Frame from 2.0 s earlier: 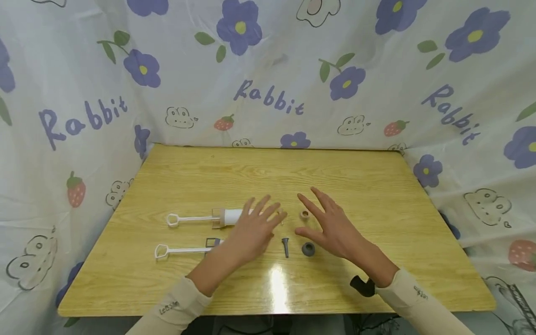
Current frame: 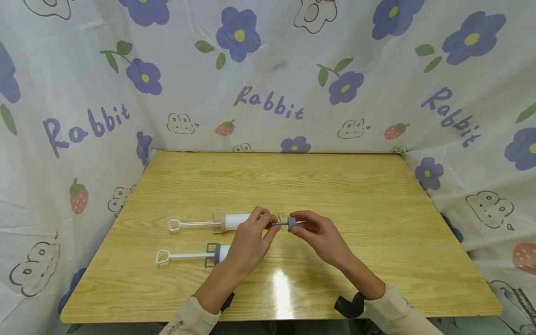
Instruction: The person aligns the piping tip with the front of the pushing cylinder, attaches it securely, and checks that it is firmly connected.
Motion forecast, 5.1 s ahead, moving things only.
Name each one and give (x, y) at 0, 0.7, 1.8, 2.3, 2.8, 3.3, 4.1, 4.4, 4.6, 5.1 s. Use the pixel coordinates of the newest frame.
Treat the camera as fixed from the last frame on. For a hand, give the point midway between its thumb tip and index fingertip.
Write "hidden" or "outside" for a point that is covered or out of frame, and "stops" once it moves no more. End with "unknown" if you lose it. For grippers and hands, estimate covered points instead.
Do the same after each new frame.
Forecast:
white piping syringe with gray collar: (223, 254) (223, 254) (223, 254) (228, 250) (230, 223) (239, 225) (238, 227) stops
gray piping tip: (280, 223) (285, 224) hidden hidden (301, 220) (293, 223) (296, 227) (294, 228) stops
gray coupler ring: (291, 223) (287, 223) (294, 222) (294, 221) (292, 221) (284, 223) (283, 227) stops
left hand: (272, 225) (277, 220) (248, 249) (246, 247) (253, 221) (262, 225) (263, 228) stops
right hand: (283, 221) (279, 221) (285, 220) (285, 219) (282, 219) (274, 221) (274, 224) (272, 226) stops

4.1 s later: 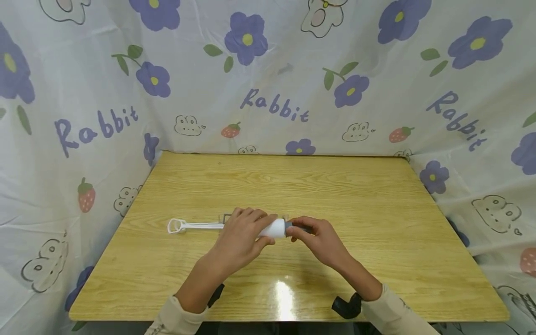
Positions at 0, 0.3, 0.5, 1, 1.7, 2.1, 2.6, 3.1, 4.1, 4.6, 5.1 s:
white piping syringe with gray collar: (246, 227) (247, 228) (247, 228) (246, 231) (245, 228) (240, 237) (224, 249) (228, 252) stops
gray piping tip: (301, 229) (299, 230) (300, 230) (298, 232) (298, 230) (286, 238) (271, 251) stops
gray coupler ring: (289, 228) (288, 229) (290, 229) (288, 231) (288, 229) (278, 237) (259, 251) stops
pale pink piping tip: (286, 222) (286, 222) (286, 222) (286, 222) (286, 222) (286, 222) (286, 222) (286, 222) (277, 212) (273, 207) (274, 213)
pale pink coupler ring: hidden hidden hidden hidden hidden hidden hidden (309, 219) (308, 218) (309, 203) (302, 214)
left hand: (269, 229) (270, 229) (271, 230) (269, 231) (268, 229) (258, 238) (241, 248) (275, 217) (281, 218) (263, 206) (263, 213)
right hand: (279, 225) (278, 227) (279, 230) (276, 230) (276, 229) (279, 227) (290, 227) (302, 214) (300, 216) (299, 202) (293, 211)

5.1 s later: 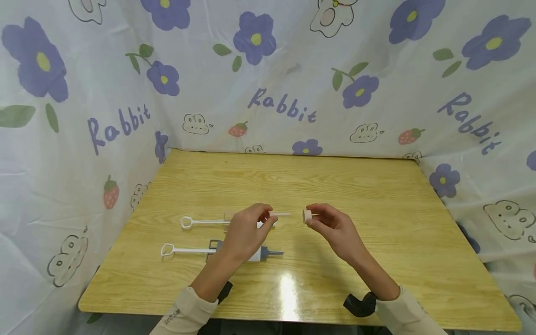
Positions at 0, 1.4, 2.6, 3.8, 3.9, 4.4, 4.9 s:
white piping syringe with pink collar: (240, 221) (240, 221) (248, 208) (254, 216) stops
pale pink piping tip: (280, 214) hidden hidden (307, 216) stops
pale pink coupler ring: (307, 216) (302, 217) (306, 209) (295, 216) (295, 216) (293, 215) (296, 219)
left hand: (269, 215) (272, 213) (250, 209) (259, 215) stops
right hand: (299, 213) (293, 215) (297, 209) (287, 214) (287, 214) (286, 213) (286, 217)

